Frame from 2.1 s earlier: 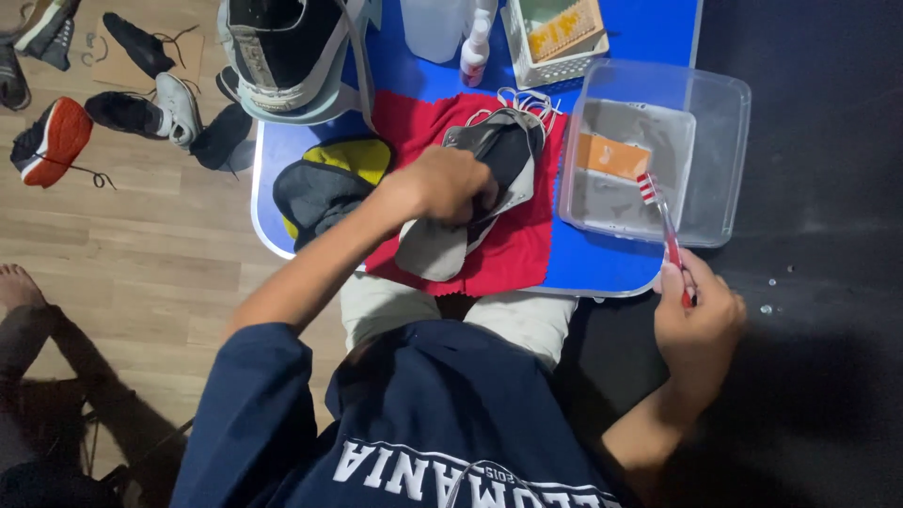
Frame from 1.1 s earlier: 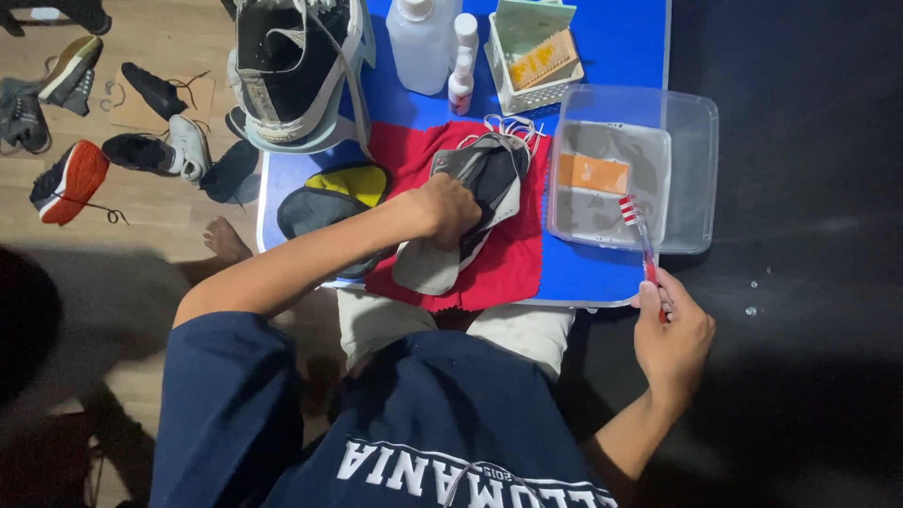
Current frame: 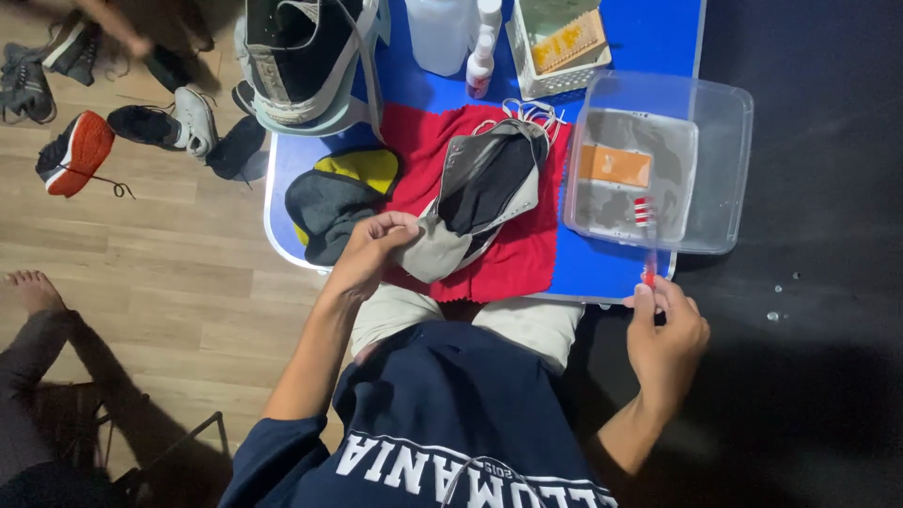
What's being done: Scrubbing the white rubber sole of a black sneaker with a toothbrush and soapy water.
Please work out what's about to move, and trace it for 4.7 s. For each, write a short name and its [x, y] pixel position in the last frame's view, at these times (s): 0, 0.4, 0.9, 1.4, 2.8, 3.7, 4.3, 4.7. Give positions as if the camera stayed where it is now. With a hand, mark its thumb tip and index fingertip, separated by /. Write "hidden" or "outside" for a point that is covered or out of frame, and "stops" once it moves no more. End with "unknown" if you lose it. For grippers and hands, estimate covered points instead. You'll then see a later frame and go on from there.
red and clear toothbrush: [649, 258] [648, 261] [651, 259] [501, 254] [436, 301] [473, 264] [474, 267] [462, 282]
left hand: [415, 232]/[419, 223] [420, 252]/[424, 235] [420, 240]/[427, 230] [418, 240]/[427, 229] [360, 240]/[420, 227] [367, 257]/[417, 239] [409, 273]/[416, 266] [404, 263]/[416, 263]
right hand: [642, 285]/[647, 275] [635, 290]/[639, 281] [640, 287]/[646, 279] [511, 292]/[506, 261] [451, 329]/[440, 298] [481, 291]/[477, 261] [487, 292]/[478, 262] [479, 308]/[469, 279]

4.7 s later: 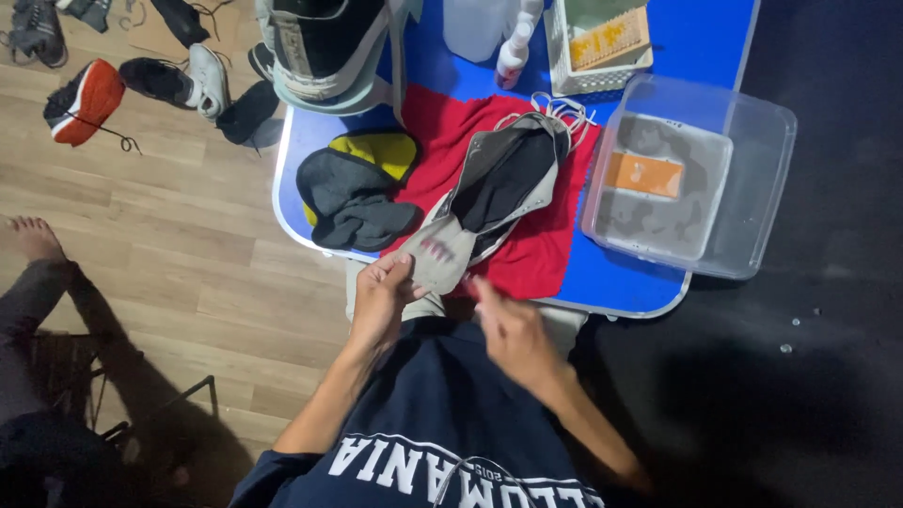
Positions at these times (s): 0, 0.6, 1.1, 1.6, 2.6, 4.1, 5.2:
red and clear toothbrush: [468, 282] [473, 265] [451, 298] [448, 306] [529, 229] [565, 288] [550, 305]
black sneaker with grey lining and loose tongue: [497, 189] [499, 188] [491, 196] [489, 196] [493, 195] [536, 204] [539, 204]
left hand: [410, 256]/[423, 257] [386, 231]/[420, 253] [362, 231]/[410, 246] [377, 233]/[411, 245] [444, 240]/[427, 188] [497, 239]/[531, 249] [526, 242]/[544, 255]
right hand: [483, 310]/[476, 280] [480, 289]/[477, 260] [458, 320]/[451, 290] [462, 327]/[445, 305] [526, 261]/[522, 235] [534, 297]/[537, 292] [556, 329]/[554, 303]

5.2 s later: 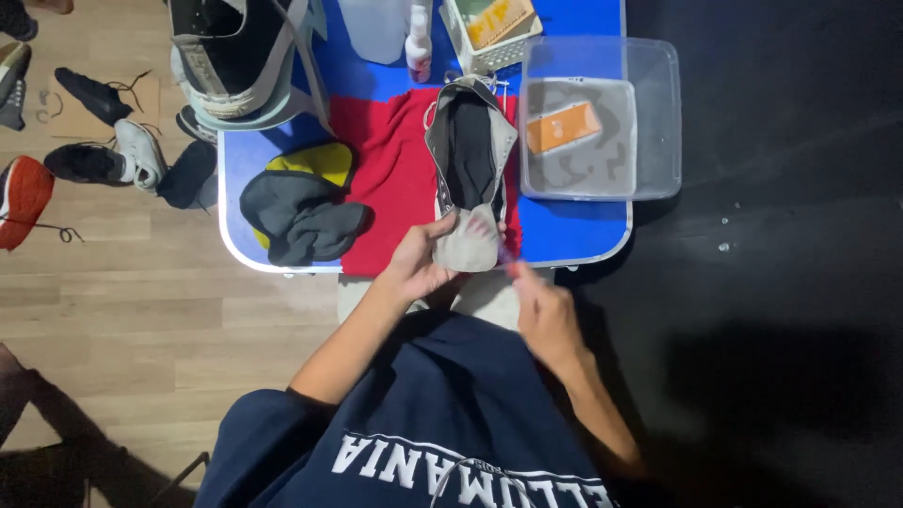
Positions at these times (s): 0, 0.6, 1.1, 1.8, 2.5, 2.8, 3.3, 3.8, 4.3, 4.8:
red and clear toothbrush: [508, 264] [489, 282] [496, 273] [525, 256] [483, 295] [507, 266] [510, 275] [497, 286] [495, 290] [498, 298]
left hand: [467, 207]/[489, 216] [468, 205]/[489, 215] [452, 212]/[493, 216] [450, 218]/[481, 218] [449, 217]/[489, 217] [450, 220]/[482, 219] [451, 216]/[491, 216] [459, 204]/[484, 212] [457, 204]/[483, 209] [458, 213]/[481, 216]
right hand: [519, 285]/[512, 261] [502, 301]/[490, 279] [510, 291]/[491, 283] [536, 281]/[534, 252] [496, 315]/[480, 299] [524, 292]/[515, 268] [528, 294]/[510, 272] [512, 306]/[501, 292] [514, 319]/[505, 294] [511, 325]/[503, 301]

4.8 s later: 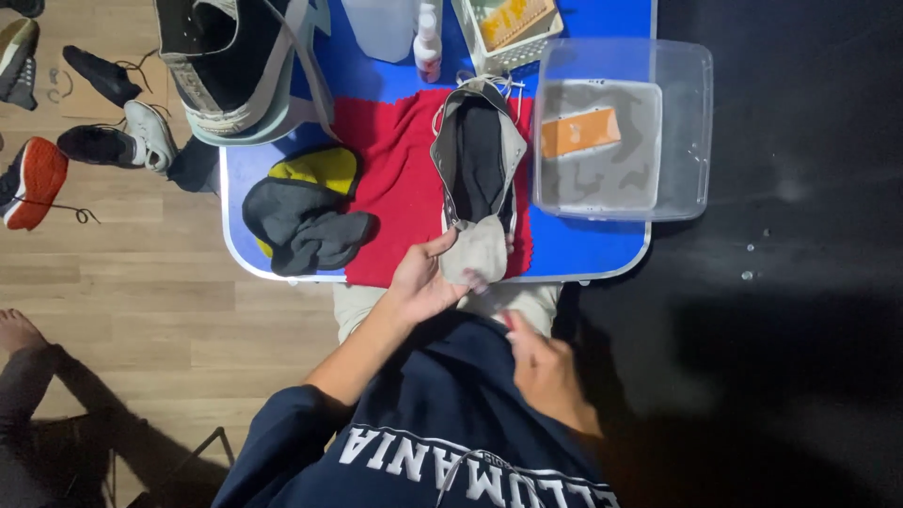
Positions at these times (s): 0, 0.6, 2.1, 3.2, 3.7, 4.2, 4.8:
red and clear toothbrush: [504, 313] [513, 308] [576, 263] [590, 123] [664, 192] [637, 238] [637, 247]
right hand: [516, 341]/[508, 316] [522, 337]/[518, 309] [586, 297]/[587, 272] [596, 145]/[598, 137] [671, 237]/[683, 203] [639, 272]/[649, 245] [634, 280]/[639, 257]

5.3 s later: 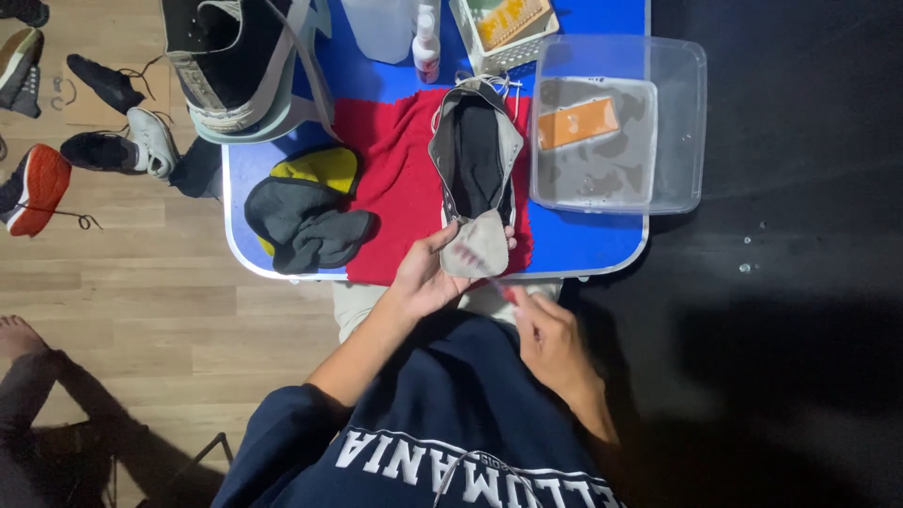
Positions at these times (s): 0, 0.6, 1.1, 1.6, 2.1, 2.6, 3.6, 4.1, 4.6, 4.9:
red and clear toothbrush: [502, 288] [512, 291] [532, 284] [513, 293] [486, 300] [532, 264] [505, 297] [524, 257] [491, 288] [498, 283]
left hand: [468, 214]/[495, 220] [466, 215]/[496, 220] [461, 214]/[493, 219] [462, 214]/[491, 218] [463, 214]/[490, 223] [459, 220]/[482, 230] [455, 221]/[498, 220] [458, 214]/[484, 226] [430, 197]/[494, 216] [429, 192]/[495, 217]
right hand: [518, 310]/[510, 290] [520, 311]/[513, 290] [544, 309]/[539, 290] [524, 318]/[519, 299] [497, 325]/[491, 302] [541, 291]/[538, 269] [520, 317]/[503, 306] [534, 286]/[532, 266] [505, 306]/[492, 298] [514, 304]/[503, 287]

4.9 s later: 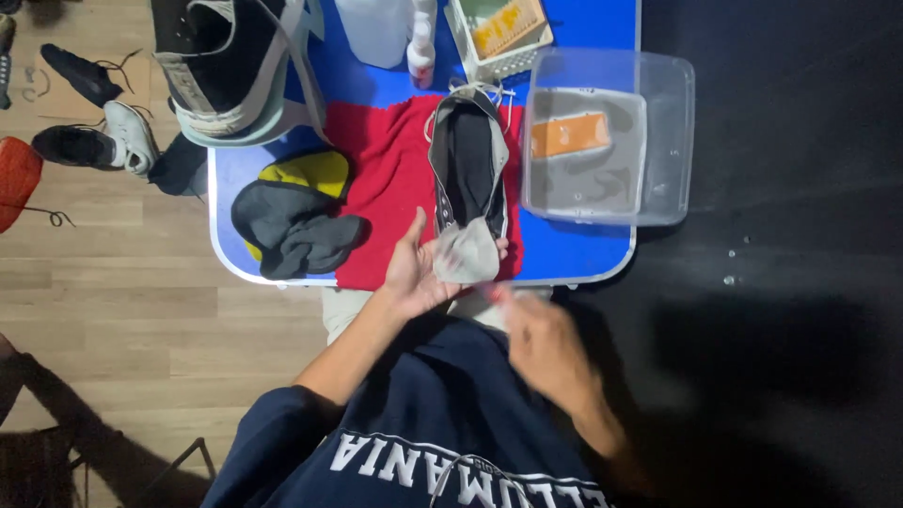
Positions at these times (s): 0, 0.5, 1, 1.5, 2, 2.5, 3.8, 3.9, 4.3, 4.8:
red and clear toothbrush: [490, 291] [497, 288] [496, 299] [507, 307] [492, 328] [630, 262] [651, 204] [651, 182] [599, 125] [612, 138]
black sneaker with grey lining and loose tongue: [468, 182] [472, 183] [468, 185] [469, 182] [469, 185] [466, 189] [450, 160] [443, 156] [440, 178] [431, 170]
left hand: [423, 199]/[489, 225] [427, 201]/[493, 232] [425, 204]/[495, 232] [419, 203]/[493, 229] [429, 207]/[495, 228] [470, 264]/[477, 282] [442, 167]/[419, 175] [431, 164]/[408, 161] [441, 164]/[426, 160] [423, 141]/[408, 142]
right hand: [506, 312]/[495, 295] [510, 314]/[505, 288] [520, 322]/[506, 318] [530, 334]/[510, 313] [515, 351]/[507, 326] [624, 300]/[618, 265] [656, 239]/[656, 205] [658, 217]/[661, 184] [614, 157]/[608, 138] [630, 178]/[627, 153]

